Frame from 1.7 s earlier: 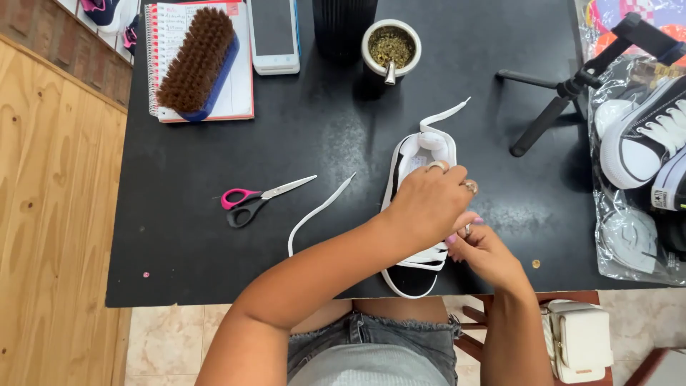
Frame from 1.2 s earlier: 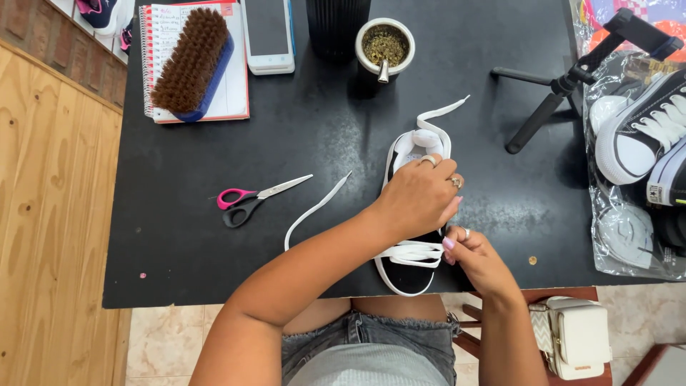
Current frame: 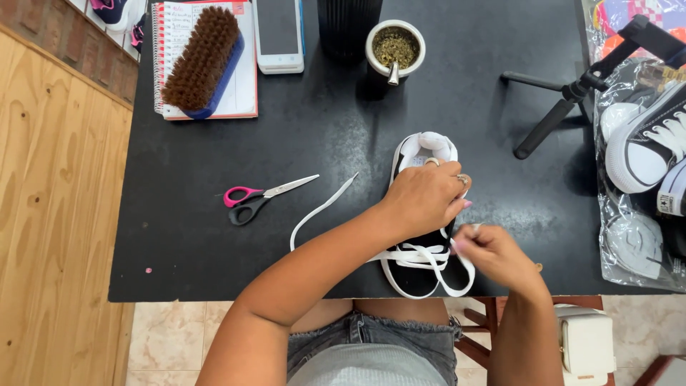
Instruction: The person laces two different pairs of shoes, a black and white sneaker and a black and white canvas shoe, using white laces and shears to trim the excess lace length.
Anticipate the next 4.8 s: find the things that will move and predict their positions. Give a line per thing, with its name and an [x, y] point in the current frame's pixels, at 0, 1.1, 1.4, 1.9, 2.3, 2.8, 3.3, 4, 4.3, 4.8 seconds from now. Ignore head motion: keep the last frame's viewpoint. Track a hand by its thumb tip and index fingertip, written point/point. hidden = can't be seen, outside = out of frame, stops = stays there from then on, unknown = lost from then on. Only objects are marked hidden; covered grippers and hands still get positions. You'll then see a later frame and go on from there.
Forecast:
white shoelace: [424, 256] [419, 255] [423, 256] [420, 259] [422, 259] [443, 240] [434, 235] [428, 258] stops
left hand: [462, 203]/[448, 199] [462, 200]/[447, 197] [462, 199]/[446, 199] [389, 285]/[375, 247] [381, 330]/[358, 327] outside/[393, 364] [362, 289]/[351, 294] [413, 260]/[408, 270] [418, 258]/[411, 268] [416, 249]/[414, 260]
right hand: [457, 245]/[462, 260] [467, 263]/[495, 273] [588, 317]/[592, 330] [476, 264]/[482, 249] [498, 311]/[490, 304] [558, 193]/[558, 196] [475, 73]/[475, 72] [400, 232]/[423, 234] [404, 213]/[418, 223] [409, 206]/[417, 221]

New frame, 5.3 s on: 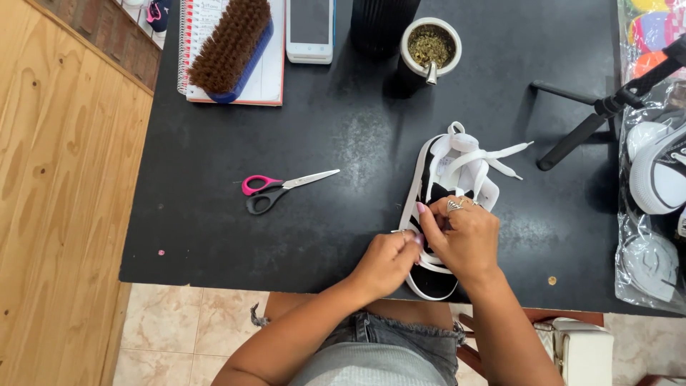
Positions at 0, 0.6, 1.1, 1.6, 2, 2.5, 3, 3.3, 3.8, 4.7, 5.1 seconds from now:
black and white striped sneaker: [445, 217] [445, 212] [450, 215] [454, 213] [452, 212] [446, 211] [441, 213] [439, 212] [440, 212] [454, 204] [450, 205]
white shoelace: [432, 263] [429, 261] [431, 254] [431, 252] [430, 251] [428, 252] [429, 255] [425, 254] [425, 258] [421, 262] [413, 261]
left hand: [419, 243]/[418, 257] [414, 244]/[407, 255] [423, 229]/[401, 253] [421, 230]/[415, 239] [419, 230]/[411, 248] [415, 236]/[407, 248] [411, 263]/[401, 272] [412, 222]/[401, 252] [412, 276]/[391, 289] [407, 238]/[397, 265] [420, 235]/[393, 243]
right hand: [424, 205]/[433, 223] [419, 198]/[431, 217] [424, 197]/[438, 218] [429, 189]/[434, 214] [425, 191]/[431, 209] [424, 191]/[429, 211] [422, 196]/[433, 204] [418, 198]/[426, 205] [422, 194]/[430, 203] [417, 192]/[425, 203] [415, 198]/[425, 207]

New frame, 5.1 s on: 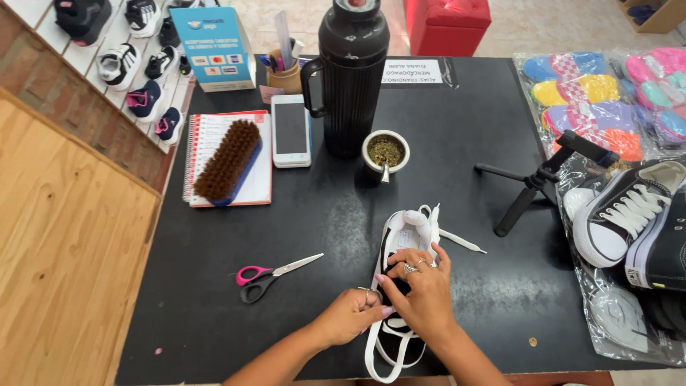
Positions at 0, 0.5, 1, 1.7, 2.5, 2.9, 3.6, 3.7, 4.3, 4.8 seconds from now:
white shoelace: [387, 338] [391, 351] [388, 353] [381, 346] [367, 341] [368, 343] [408, 327] stops
left hand: [391, 310]/[367, 321] [367, 361]/[346, 368] [384, 329]/[378, 332] [375, 319]/[372, 308] [311, 330]/[314, 335] [317, 338]/[314, 302] [434, 292]/[412, 295] [441, 291]/[416, 291] [442, 283]/[427, 273] [439, 271]/[425, 267]
right hand: [380, 276]/[391, 283] [381, 283]/[390, 286] [380, 282]/[393, 290] [395, 274]/[399, 294] [393, 274]/[393, 288] [390, 274]/[391, 285] [427, 312]/[441, 327] [427, 308]/[447, 327] [417, 320]/[423, 337] [440, 320]/[447, 345]

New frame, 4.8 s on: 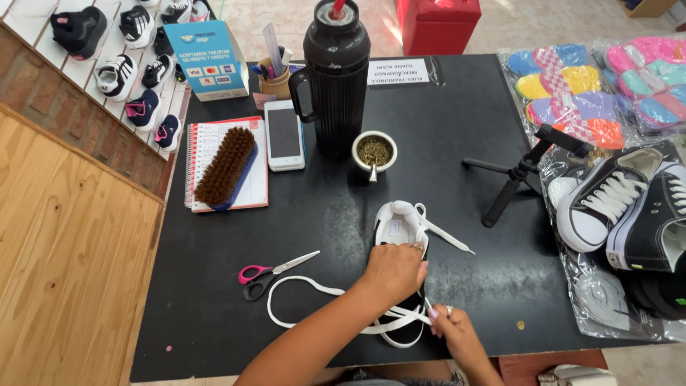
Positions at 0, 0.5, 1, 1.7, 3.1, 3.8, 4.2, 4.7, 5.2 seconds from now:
white shoelace: [398, 318] [391, 317] [390, 315] [392, 315] [390, 319] [400, 317] [393, 315] [395, 326] [423, 285]
left hand: [427, 262]/[414, 260] [427, 265]/[410, 270] [425, 264]/[410, 270] [421, 261]/[408, 269] [418, 264]/[404, 273] [428, 266]/[404, 275] [377, 362]/[360, 325] outside [366, 358]/[358, 328]
right hand: [431, 310]/[438, 334] [425, 292]/[422, 317] [427, 331]/[435, 343] [441, 367]/[457, 378] [420, 309]/[432, 325] [591, 331]/[571, 339] [472, 307]/[454, 309] [388, 330]/[387, 305] [481, 213]/[480, 213]

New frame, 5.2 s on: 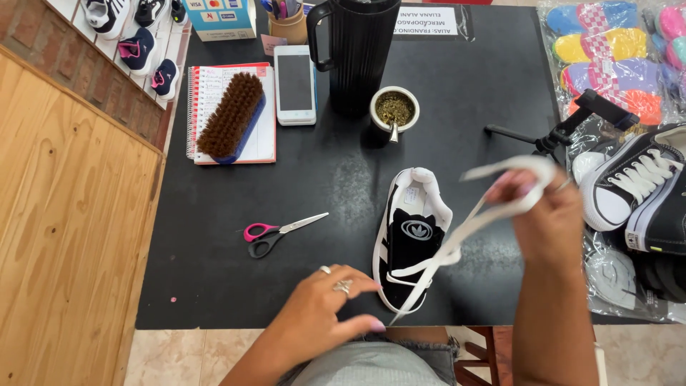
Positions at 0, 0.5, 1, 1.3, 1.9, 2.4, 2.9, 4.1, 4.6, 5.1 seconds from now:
black and white striped sneaker: [411, 239] [411, 239] [408, 237] [411, 239] [429, 241] [472, 197] [456, 212] [469, 213] [470, 217] [475, 217]
white shoelace: [445, 255] [470, 203] [435, 248] [438, 250] [446, 256] [413, 267] [433, 258] [394, 269] [400, 271] [369, 280]
left hand: [380, 324]/[372, 294] [381, 300]/[382, 287] [409, 295]/[399, 281] [418, 286]/[413, 289] [411, 301]/[396, 302] [292, 328]/[282, 340] [418, 259]/[406, 243] [349, 272]/[339, 239] [390, 248]/[383, 255] [292, 248]/[284, 254]
right hand: [518, 184]/[516, 184] [572, 70]/[566, 82] [469, 262]/[463, 249] [457, 302]/[402, 318] [452, 258]/[406, 236] [497, 222]/[443, 198] [483, 234]/[435, 209] [454, 213]/[424, 215] [462, 219]/[433, 218] [457, 219]/[431, 217]

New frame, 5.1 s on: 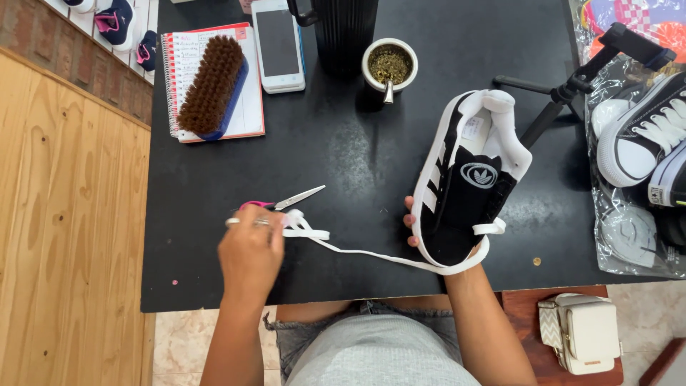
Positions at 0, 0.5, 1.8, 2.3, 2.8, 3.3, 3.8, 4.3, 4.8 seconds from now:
black and white striped sneaker: [468, 180] [438, 186] [417, 183] [414, 171] [406, 166] [412, 167] [406, 180] [376, 195] [388, 194]
white shoelace: [359, 252] [316, 236] [397, 276] [410, 330] [396, 284] [398, 299] [425, 284] [431, 262] [450, 234]
left hand: [279, 223]/[272, 230] [423, 239]/[409, 186] [402, 221]/[396, 187] [402, 211]/[389, 173] [398, 208]/[383, 172] [400, 205]/[390, 171] [377, 234]/[365, 173] [344, 277]/[319, 196] [365, 262]/[339, 194]
right hand: [451, 183]/[422, 183] [452, 199]/[416, 195] [412, 268]/[441, 292] outside [413, 233]/[428, 250] outside [426, 297]/[433, 307] [429, 213]/[433, 206] [458, 216]/[455, 191]

